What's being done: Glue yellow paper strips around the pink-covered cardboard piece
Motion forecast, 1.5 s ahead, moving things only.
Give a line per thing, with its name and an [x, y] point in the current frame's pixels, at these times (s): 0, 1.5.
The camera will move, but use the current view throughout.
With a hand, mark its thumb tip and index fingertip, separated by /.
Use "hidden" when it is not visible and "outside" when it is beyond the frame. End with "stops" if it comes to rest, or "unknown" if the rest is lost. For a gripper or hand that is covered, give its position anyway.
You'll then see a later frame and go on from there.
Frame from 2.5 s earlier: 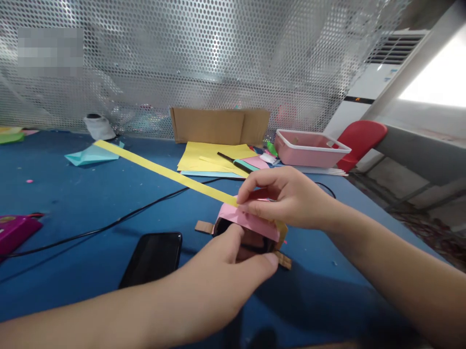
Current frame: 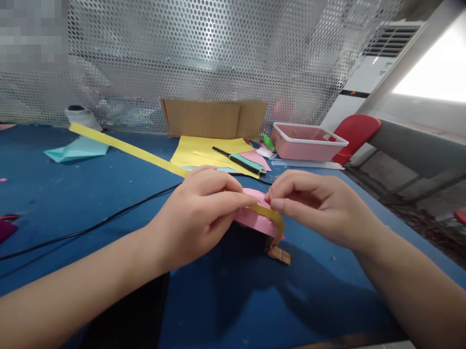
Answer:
long yellow paper strip: [171, 168] [159, 172]
left hand: [240, 204]/[260, 204] [231, 205]/[238, 203]
right hand: [274, 198]/[277, 206] [336, 231]/[326, 225]

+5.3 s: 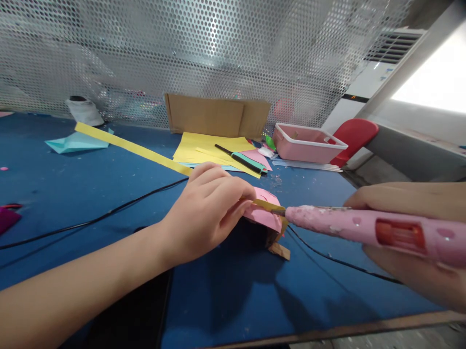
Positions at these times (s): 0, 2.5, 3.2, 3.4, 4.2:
pink-covered cardboard piece: [264, 214] [266, 215] [268, 213] [271, 217] [274, 222]
long yellow paper strip: [175, 167] [180, 166] [181, 174] [180, 174] [189, 172]
left hand: [250, 201]/[251, 205] [247, 201]/[253, 202] [252, 205]/[260, 206] [257, 208]/[264, 209] [267, 208]/[269, 209]

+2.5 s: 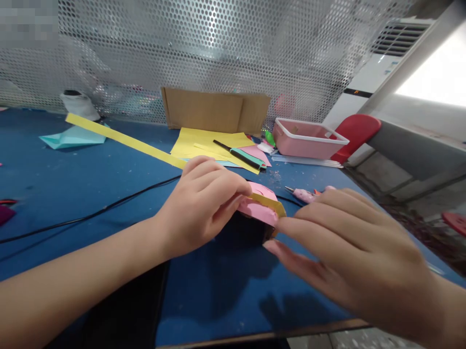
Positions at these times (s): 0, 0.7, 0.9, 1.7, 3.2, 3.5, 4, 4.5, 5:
pink-covered cardboard piece: [259, 209] [262, 207] [265, 212] [268, 217] [262, 219] [264, 221] [262, 223] [261, 225] [257, 219]
long yellow paper strip: [169, 159] [171, 168] [168, 167] [178, 165] [179, 177] [177, 177] [170, 184] [166, 192] [161, 192]
left hand: [240, 195]/[246, 196] [246, 199]/[254, 200] [251, 203]/[258, 203] [261, 202]/[262, 203] [248, 208]/[236, 206] [249, 206]/[237, 208] [249, 207]/[233, 210] [249, 210]/[243, 206] [270, 232]/[259, 200]
right hand: [276, 239]/[280, 236] [282, 229]/[279, 233] [280, 208]/[281, 211] [271, 194]/[273, 205] [267, 203]/[270, 211] [268, 204]/[274, 216] [264, 206]/[264, 214] [264, 213]/[265, 218] [270, 205]/[270, 211]

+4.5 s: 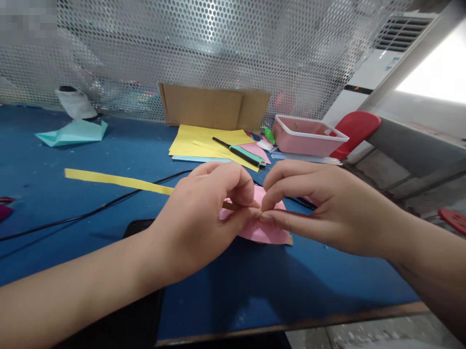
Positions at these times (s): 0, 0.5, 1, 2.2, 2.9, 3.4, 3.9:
pink-covered cardboard piece: [261, 223] [257, 217] [248, 206] [240, 155] [230, 162] [237, 167] [238, 167]
long yellow paper strip: [164, 190] [159, 190] [173, 172] [357, 84] [342, 132] [341, 141] [328, 125]
left hand: [248, 208]/[243, 204] [270, 230]/[258, 198] [276, 235]/[280, 221] [243, 204]/[253, 185] [235, 200]/[245, 193] [239, 208]/[243, 207] [237, 211]/[240, 210]
right hand: [264, 211]/[265, 216] [270, 203]/[270, 209] [266, 197]/[270, 206] [255, 198]/[252, 205] [247, 201]/[246, 213] [250, 192]/[265, 216] [252, 188]/[250, 209]

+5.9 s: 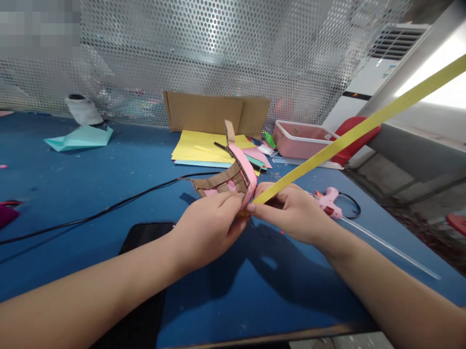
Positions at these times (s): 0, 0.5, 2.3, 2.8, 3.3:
pink-covered cardboard piece: [239, 174] [238, 176] [225, 164] [221, 162] [219, 169]
long yellow paper strip: [336, 147] [339, 152] [282, 136] [283, 132] [274, 154]
pink hot glue gun: [326, 204] [326, 204] [319, 203] [345, 164] hidden
left hand: [241, 214]/[240, 216] [242, 214]/[244, 208] [232, 199]/[219, 205] [227, 196]/[220, 198] [224, 201]/[226, 197]
right hand: [248, 208]/[249, 214] [247, 205]/[250, 215] [327, 193]/[308, 193] [321, 181]/[313, 168] unknown

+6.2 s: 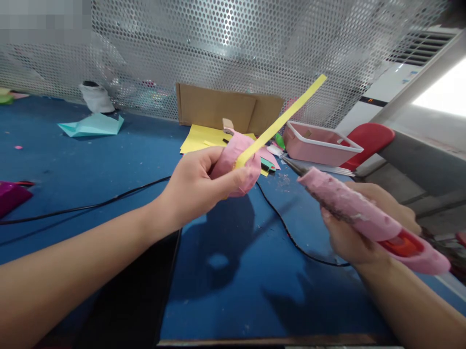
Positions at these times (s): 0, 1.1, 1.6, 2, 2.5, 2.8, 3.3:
pink-covered cardboard piece: [237, 163] [264, 165] [269, 170] stops
long yellow paper strip: [275, 127] [233, 69] [236, 69] [230, 70] [227, 74] stops
pink hot glue gun: [364, 216] [318, 230] [318, 230] [319, 230] [318, 237] stops
left hand: [250, 172]/[228, 186] [253, 159]/[255, 163] [259, 162]/[255, 175] [259, 161]/[252, 177] [259, 161]/[251, 177] [256, 159]/[253, 173] [258, 157]/[252, 176]
right hand: [310, 206]/[315, 197] [295, 216]/[288, 211] [298, 216]/[294, 217] [298, 218]/[294, 218] [301, 221]/[301, 227] [303, 220]/[293, 211] [300, 225]/[292, 217]

